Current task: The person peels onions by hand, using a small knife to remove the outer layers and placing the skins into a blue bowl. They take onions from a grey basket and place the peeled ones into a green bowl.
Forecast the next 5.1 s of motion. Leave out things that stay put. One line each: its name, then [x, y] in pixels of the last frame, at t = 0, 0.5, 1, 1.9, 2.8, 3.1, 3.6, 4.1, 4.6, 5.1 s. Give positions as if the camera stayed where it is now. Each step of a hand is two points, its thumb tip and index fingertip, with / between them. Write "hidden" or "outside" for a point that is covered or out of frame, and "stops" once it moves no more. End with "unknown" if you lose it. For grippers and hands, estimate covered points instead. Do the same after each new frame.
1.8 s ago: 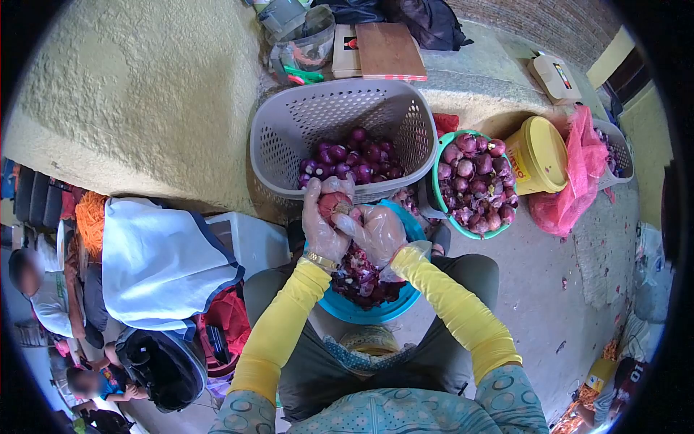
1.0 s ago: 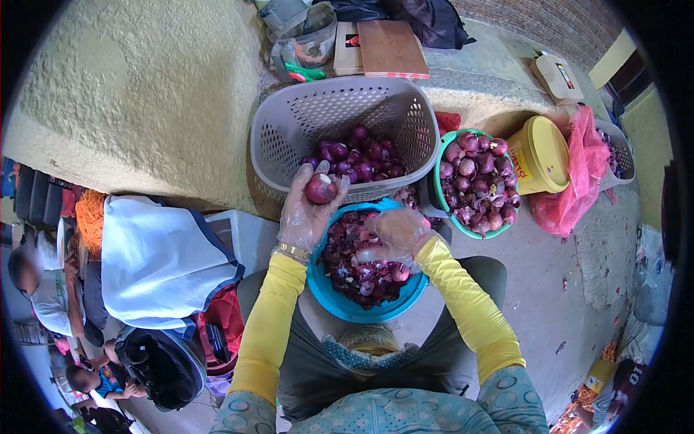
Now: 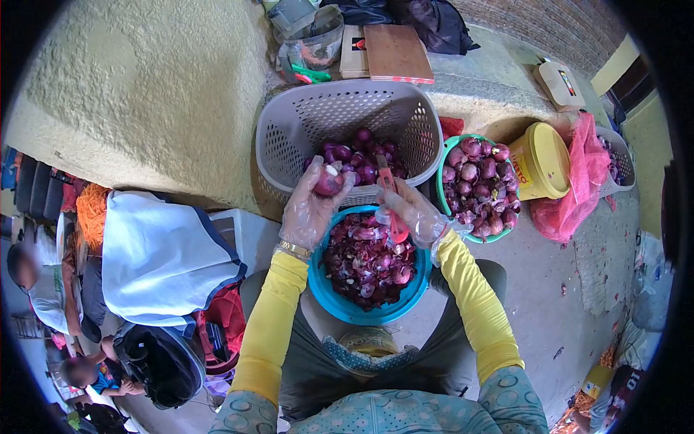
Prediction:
red onion: [327, 181] [326, 185] [330, 178] [348, 202] [355, 208] [355, 210] [348, 203] [355, 209] [358, 212] [345, 205]
small knife with red handle: [388, 193] [382, 186] [386, 190] [384, 203] [384, 205] [384, 207] [378, 226] [381, 209] [379, 219] [377, 224]
left hand: [308, 165]/[325, 161] [298, 164]/[330, 165] [311, 161]/[332, 160] [337, 172]/[357, 175] [346, 179]/[366, 189] [349, 181]/[366, 194] [344, 174]/[360, 182] [344, 181]/[363, 192] [351, 184]/[365, 197] [333, 175]/[350, 183]
right hand: [382, 193]/[376, 187] [390, 180]/[374, 175] [390, 182]/[378, 180] [364, 222]/[374, 195] [363, 219]/[380, 205] [364, 219]/[381, 208] [360, 241]/[380, 227] [364, 226]/[382, 205] [361, 230]/[380, 219] [360, 247]/[380, 229]

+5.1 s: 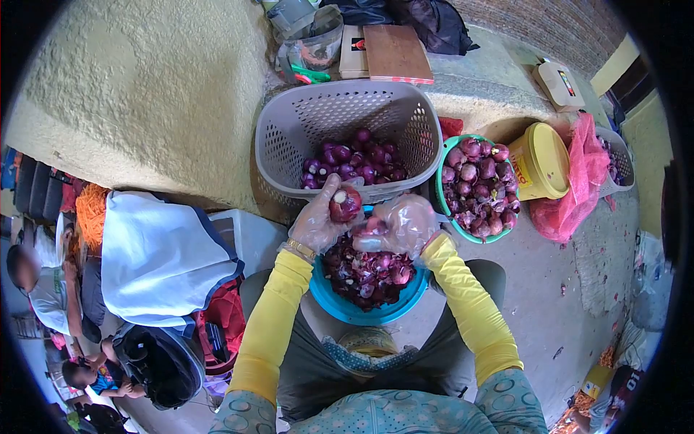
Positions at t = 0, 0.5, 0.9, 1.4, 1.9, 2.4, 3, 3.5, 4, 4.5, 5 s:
red onion: [345, 205] [354, 209] [354, 210] [354, 211] [346, 203] [335, 195] [344, 201] [350, 205] [351, 205] stops
small knife with red handle: [376, 225] [384, 204] [382, 207] [379, 217] [377, 239] [376, 222] [379, 208] [378, 207] [379, 204] [379, 208] [381, 211]
left hand: [332, 176]/[349, 183] [347, 182]/[365, 190] [346, 182]/[366, 195] [348, 183]/[362, 197] [338, 175]/[351, 181] [323, 171]/[335, 171] [333, 175]/[351, 176] [339, 178]/[360, 183] [337, 180]/[357, 184] [338, 180]/[358, 184] [347, 184]/[362, 183]
right hand: [359, 247]/[380, 229] [365, 223]/[387, 206] [365, 219]/[386, 210] [361, 225]/[380, 220] [354, 251]/[376, 241] [358, 234]/[380, 232] [358, 232]/[383, 214] [358, 226]/[383, 213] [360, 222]/[385, 212] stops

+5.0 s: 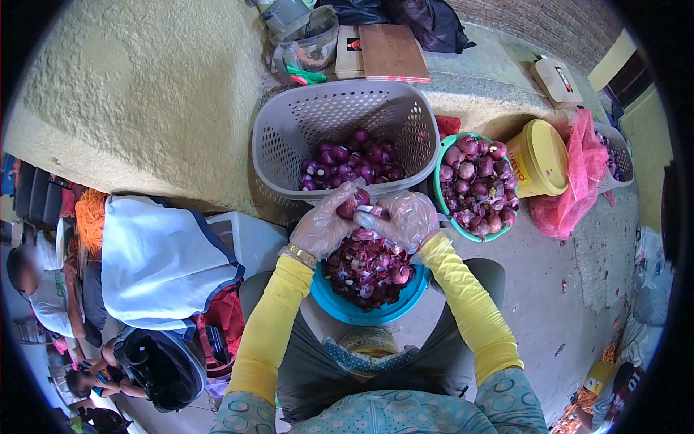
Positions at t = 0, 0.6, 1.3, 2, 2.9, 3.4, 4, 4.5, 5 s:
small knife with red handle: [378, 212] [378, 204] [377, 210] [382, 195] [379, 202] stops
right hand: [359, 220]/[378, 215] [357, 228]/[384, 208] [356, 223]/[377, 211] [366, 208]/[381, 198] [361, 213]/[370, 198] [363, 211]/[370, 199] [363, 212]/[371, 195] [362, 213]/[374, 202] [364, 210]/[377, 210]

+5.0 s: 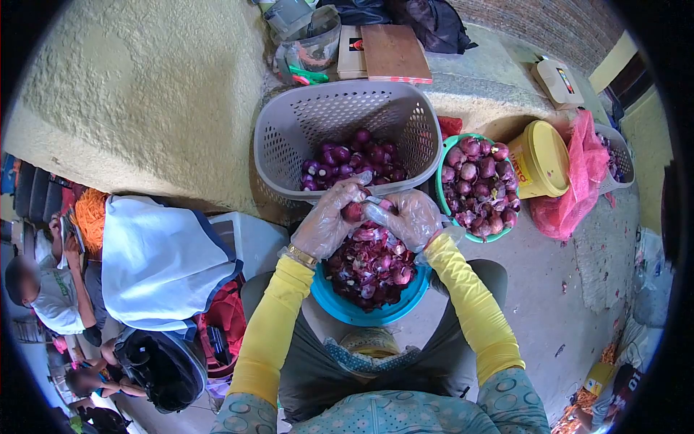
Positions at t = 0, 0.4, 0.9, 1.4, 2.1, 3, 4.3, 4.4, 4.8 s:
red onion: [356, 207] [355, 207] [355, 207] [338, 195] [346, 201] [350, 203] stops
small knife with red handle: [385, 204] [385, 205] [381, 215] [375, 227] [381, 207] stops
left hand: [349, 187]/[364, 179] [349, 185]/[365, 177] [346, 188]/[362, 182] [323, 174]/[340, 174] [334, 181]/[349, 179] [342, 184]/[354, 180] [341, 180]/[356, 173] stops
right hand: [367, 211]/[379, 211] [367, 216]/[382, 211] [364, 225]/[378, 222] [357, 247]/[381, 240] [360, 228]/[376, 207] [360, 219]/[377, 210] [363, 213]/[383, 219] [364, 214]/[382, 218] [363, 215]/[383, 211]

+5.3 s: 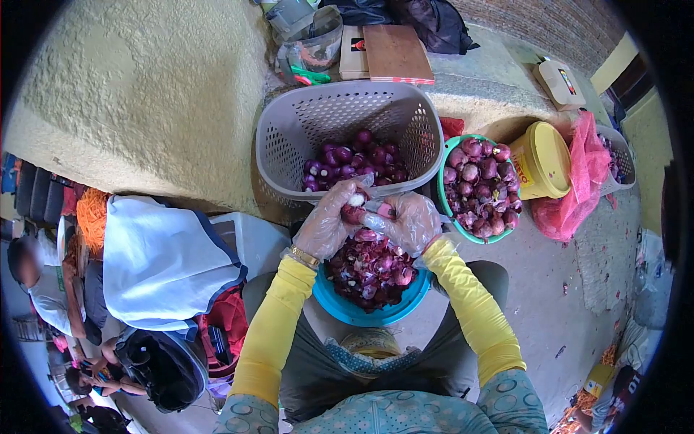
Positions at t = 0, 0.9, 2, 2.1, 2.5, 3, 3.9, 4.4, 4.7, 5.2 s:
red onion: [356, 206] [358, 210] [339, 198] [338, 197] [344, 203] [356, 208] [350, 206] [350, 205] [355, 208] [356, 209]
small knife with red handle: [385, 209] [384, 211] [377, 225] [377, 230] [376, 223] [382, 209] [375, 230] [379, 224] [382, 209] [381, 214]
left hand: [347, 183]/[363, 184] [350, 186]/[367, 186] [328, 174]/[345, 178] [328, 174]/[344, 178] [334, 177]/[350, 181] [346, 183]/[364, 188] [338, 180]/[357, 181] [340, 178]/[359, 185] [345, 180]/[364, 189] [345, 182]/[363, 192]
right hand: [363, 217]/[382, 215] [363, 227]/[385, 210] [359, 240]/[379, 235] [360, 245]/[382, 237] [360, 253]/[378, 232] [359, 232]/[380, 215] [357, 242]/[378, 232] [359, 249]/[379, 227] [360, 234]/[382, 214] [362, 231]/[378, 216]

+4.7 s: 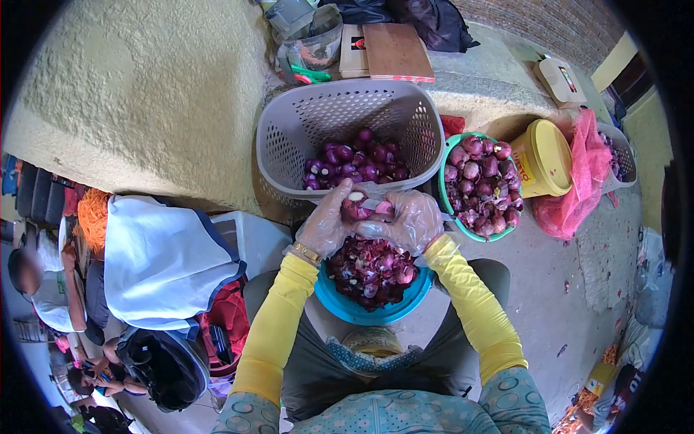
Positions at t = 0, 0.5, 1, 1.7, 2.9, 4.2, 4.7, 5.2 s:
small knife with red handle: [383, 207] [382, 212] [380, 216] [377, 235] [384, 211] stops
right hand: [361, 232]/[383, 212] [363, 230]/[379, 215] [361, 229]/[381, 220] [360, 255]/[380, 236] [364, 226]/[388, 218] [364, 231]/[389, 213] stops

